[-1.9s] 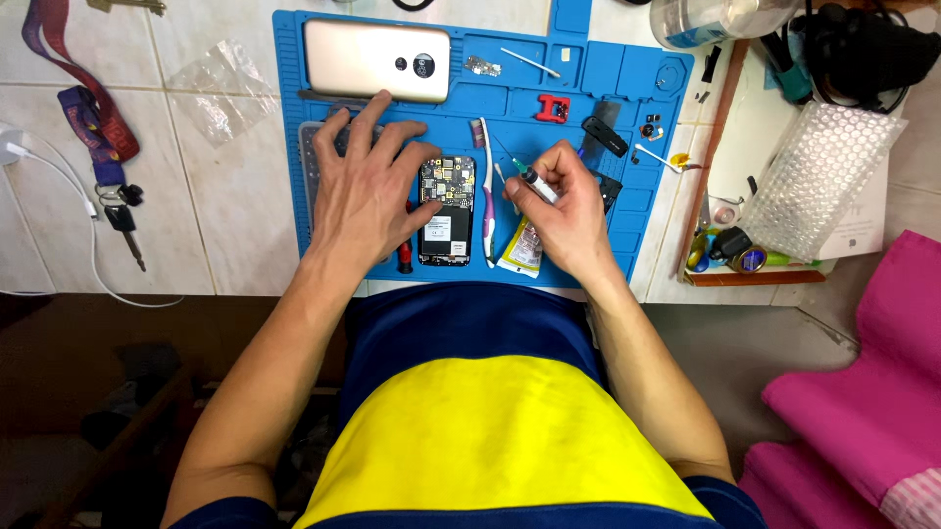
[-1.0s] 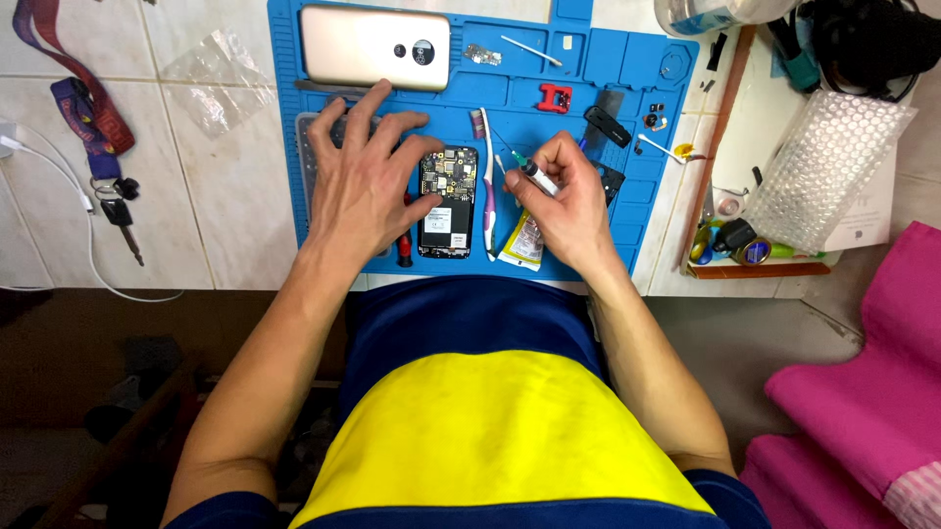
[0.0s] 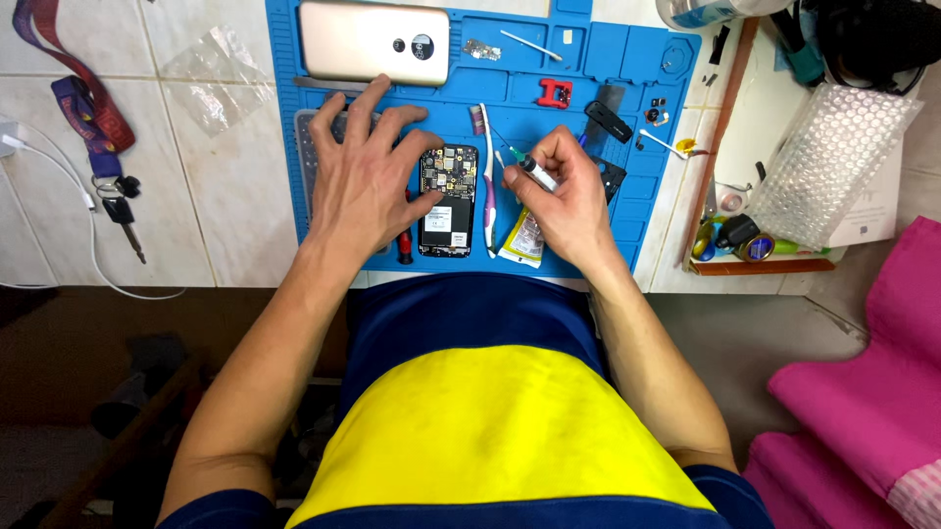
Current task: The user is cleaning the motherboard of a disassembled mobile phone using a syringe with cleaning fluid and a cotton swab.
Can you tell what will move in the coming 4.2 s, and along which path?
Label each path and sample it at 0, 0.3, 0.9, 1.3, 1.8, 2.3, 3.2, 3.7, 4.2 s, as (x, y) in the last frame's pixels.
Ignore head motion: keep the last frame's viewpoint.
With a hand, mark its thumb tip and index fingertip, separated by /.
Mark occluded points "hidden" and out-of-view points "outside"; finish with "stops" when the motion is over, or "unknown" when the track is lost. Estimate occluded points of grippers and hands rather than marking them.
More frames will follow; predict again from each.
black phone motherboard: (448, 169) (451, 172) (516, 275) (525, 302) (523, 307) (527, 312) (517, 311) (523, 325) (521, 332)
syringe with green needle hub: (538, 173) (537, 175) (634, 257) (636, 273) (654, 281) (661, 285) (741, 299) (722, 308) (702, 312)
left hand: (435, 194)/(434, 144) (436, 194)/(434, 142) (514, 317)/(498, 220) (537, 360)/(520, 260) (519, 348)/(518, 262) (521, 364)/(529, 271) (501, 359)/(516, 265) (508, 374)/(523, 276) (506, 381)/(519, 278)
right hand: (507, 168)/(543, 175) (506, 170)/(541, 177) (554, 252)/(607, 256) (555, 270)/(603, 274) (581, 279)/(616, 283) (582, 282)/(619, 287) (799, 310)/(798, 282) (769, 306)/(796, 290) (739, 312)/(782, 293)

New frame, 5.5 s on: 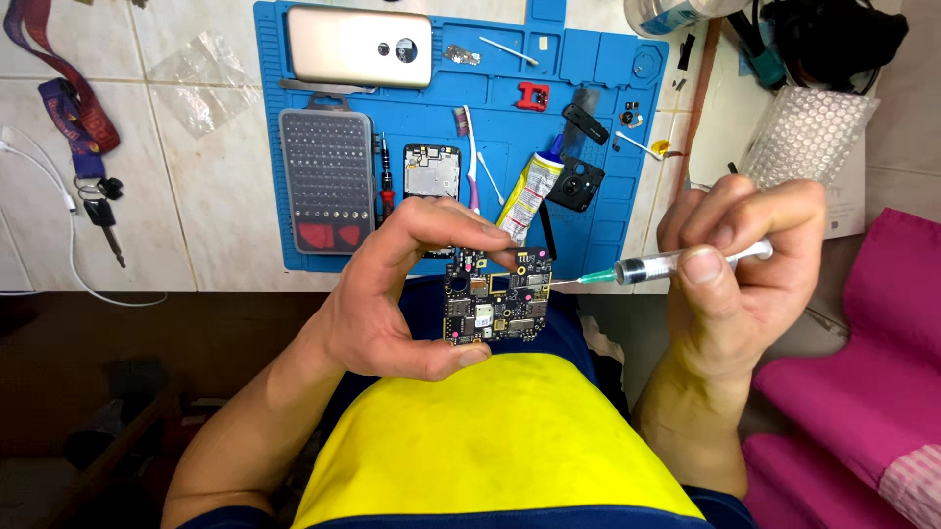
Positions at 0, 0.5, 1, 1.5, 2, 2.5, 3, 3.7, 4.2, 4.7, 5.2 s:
syringe with green needle hub: (665, 264) (661, 258) (658, 259) (658, 259) (657, 257) (664, 265) (674, 258) (683, 258) (677, 260) (686, 266) (655, 278)
right hand: (693, 249)/(736, 243) (688, 237)/(728, 235) (688, 235)/(725, 235) (685, 234)/(723, 234) (686, 233)/(723, 230) (701, 250)/(733, 238) (710, 246)/(745, 231) (724, 241)/(756, 233) (712, 247)/(747, 236) (733, 248)/(758, 239) (688, 262)/(731, 252)

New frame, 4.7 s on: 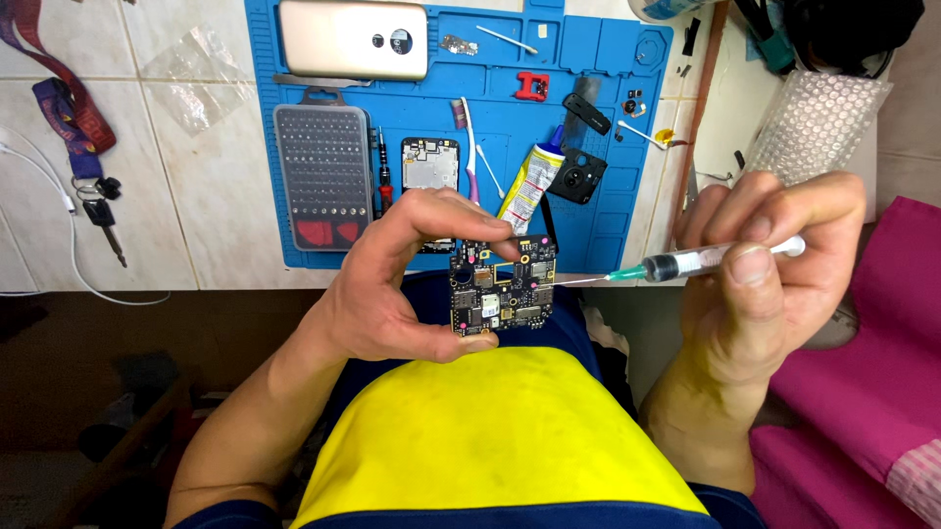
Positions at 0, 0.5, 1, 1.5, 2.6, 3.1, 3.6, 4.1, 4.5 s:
syringe with green needle hub: (691, 262) (658, 274) (654, 273) (656, 272) (625, 297) (613, 294) (620, 293) (619, 292) (664, 283)
right hand: (739, 242)/(766, 232) (692, 258)/(738, 246) (681, 253)/(730, 247) (685, 249)/(734, 243) (650, 287)/(699, 271) (634, 282)/(682, 269) (638, 280)/(692, 268) (640, 276)/(692, 266) (690, 271)/(742, 259)

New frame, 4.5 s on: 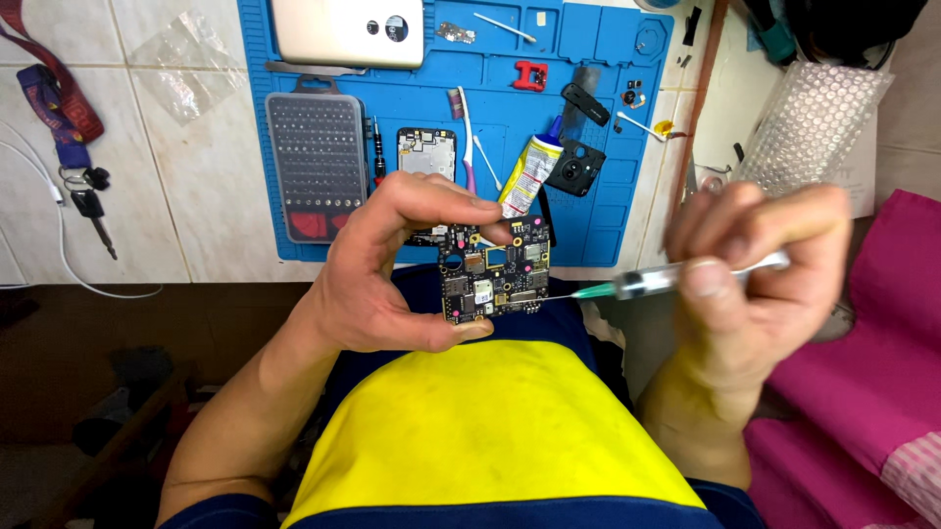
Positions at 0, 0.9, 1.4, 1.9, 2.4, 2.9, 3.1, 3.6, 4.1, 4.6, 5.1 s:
syringe with green needle hub: (666, 276) (662, 278) (666, 277) (671, 276) (700, 265) (675, 255) (668, 252) (658, 262) (667, 273) (680, 266) (662, 266)
right hand: (693, 264)/(746, 251) (682, 259)/(744, 253) (689, 255)/(747, 250) (695, 256)/(755, 248) (737, 247)/(793, 240) (700, 253)/(755, 229) (694, 252)/(746, 227) (693, 249)/(735, 238) (697, 257)/(747, 247) (712, 248)/(762, 238) (691, 248)/(741, 242)

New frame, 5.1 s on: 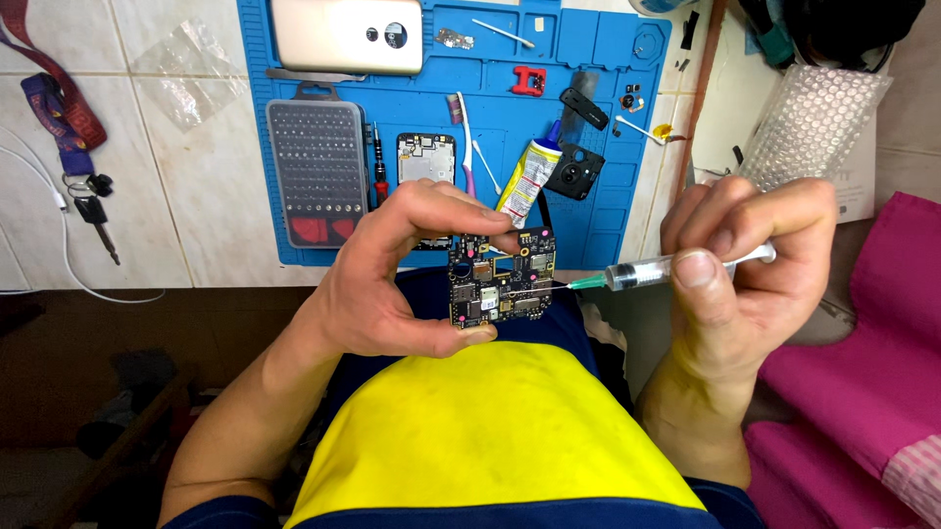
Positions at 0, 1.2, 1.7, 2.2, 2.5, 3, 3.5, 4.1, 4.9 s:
syringe with green needle hub: (659, 270) (683, 253) (674, 257) (675, 252) (686, 246) (706, 259) (673, 283) (706, 270) (698, 260)
right hand: (686, 252)/(737, 246) (718, 239)/(769, 232) (705, 237)/(754, 233) (708, 232)/(759, 230) (717, 224)/(770, 225) (744, 234)/(794, 234) (699, 265)/(750, 257) (739, 247)/(792, 244) (728, 248)/(776, 236)

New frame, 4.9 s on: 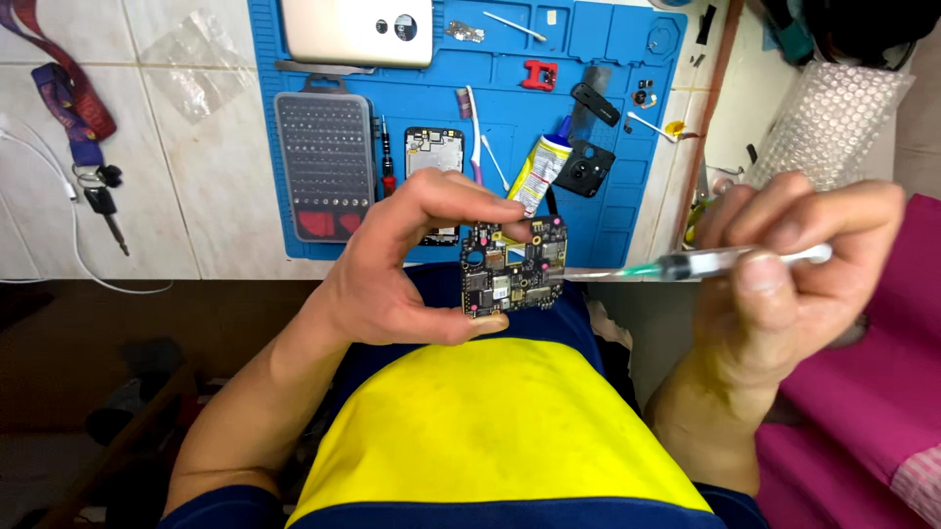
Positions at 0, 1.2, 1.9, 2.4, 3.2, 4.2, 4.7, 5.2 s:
black phone motherboard: (513, 266) (508, 280) (506, 277) (457, 236) (428, 229) (480, 249) (485, 249) (479, 238)
syringe with green needle hub: (713, 262) (717, 247) (719, 245) (683, 138) (481, 158) stops
white cotton swab: (496, 162) (496, 162) (496, 162) (496, 162) hidden hidden (560, 158) (557, 221)
left hand: (499, 322)/(506, 216) (493, 336)/(500, 230) (488, 330)/(498, 224) (456, 295)/(440, 182) (431, 286)/(405, 176) (482, 313)/(466, 189) (486, 314)/(470, 191) (480, 297)/(462, 180)
right hand: (746, 250)/(796, 238) (750, 230)/(799, 224) (750, 228)/(805, 226) (675, 158)/(718, 176) (489, 165)/(508, 164) (493, 166)/(508, 172) (569, 186)/(582, 139) (601, 228)/(584, 227)

